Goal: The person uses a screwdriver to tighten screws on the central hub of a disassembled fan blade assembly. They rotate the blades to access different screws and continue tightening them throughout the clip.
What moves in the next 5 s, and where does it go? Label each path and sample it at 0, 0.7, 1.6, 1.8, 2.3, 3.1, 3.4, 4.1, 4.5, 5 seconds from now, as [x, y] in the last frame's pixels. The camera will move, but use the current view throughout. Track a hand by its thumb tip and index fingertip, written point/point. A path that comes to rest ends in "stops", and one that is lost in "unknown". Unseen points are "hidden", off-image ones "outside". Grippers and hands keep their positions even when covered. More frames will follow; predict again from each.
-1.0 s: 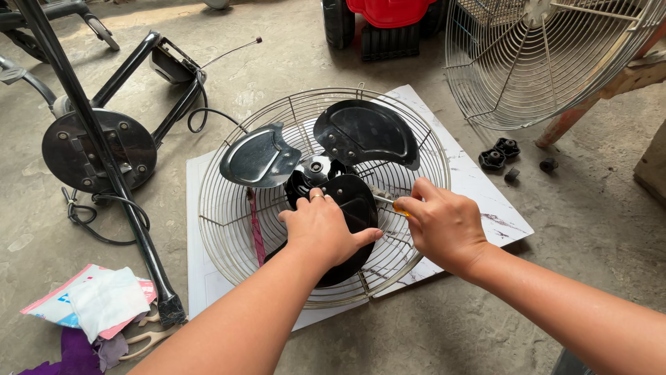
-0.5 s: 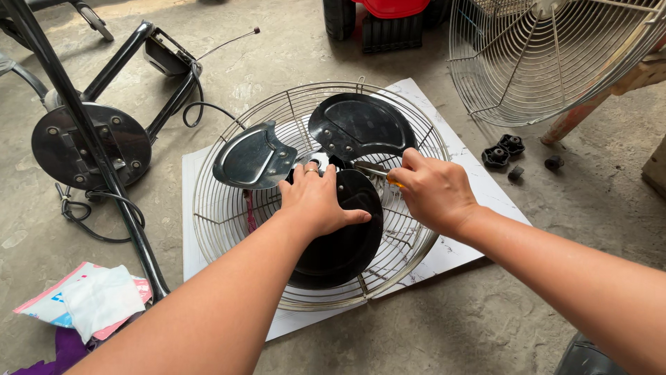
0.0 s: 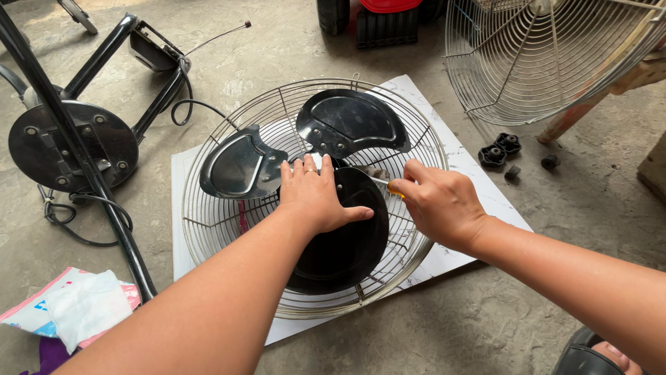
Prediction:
orange-handled screwdriver: [390, 186] [392, 172] [391, 140] [401, 142] [387, 140] [405, 137] [396, 128] [387, 120] [394, 115] [389, 113]
left hand: [371, 217]/[321, 152] [350, 205]/[324, 142] [362, 195]/[317, 128] [363, 197]/[315, 127] [369, 191]/[313, 127] [370, 187]/[315, 124] [368, 177]/[319, 120] [361, 182]/[307, 119] stops
right hand: [404, 192]/[395, 189] [406, 182]/[393, 171] [407, 152]/[388, 135] [417, 153]/[395, 138] [401, 149]/[380, 138] [413, 147]/[396, 135] [400, 140]/[380, 132] [394, 131]/[375, 122] [401, 124]/[384, 115] [397, 122]/[379, 114]

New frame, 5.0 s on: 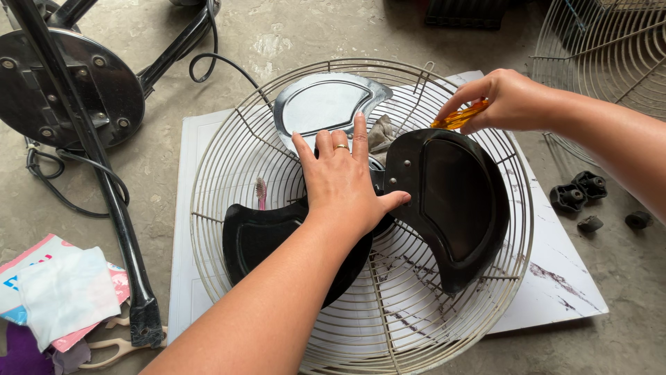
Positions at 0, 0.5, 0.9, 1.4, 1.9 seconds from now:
orange-handled screwdriver: [452, 120] [435, 117] [450, 113] [435, 102] [424, 104]
left hand: [407, 200]/[352, 113] [401, 199]/[354, 110] [374, 189]/[329, 102] [373, 191]/[319, 107] [373, 195]/[316, 112]
right hand: [460, 133]/[439, 118] [449, 130]/[422, 112] [456, 128]/[437, 114] [445, 113]/[416, 107] [435, 116]/[410, 109]

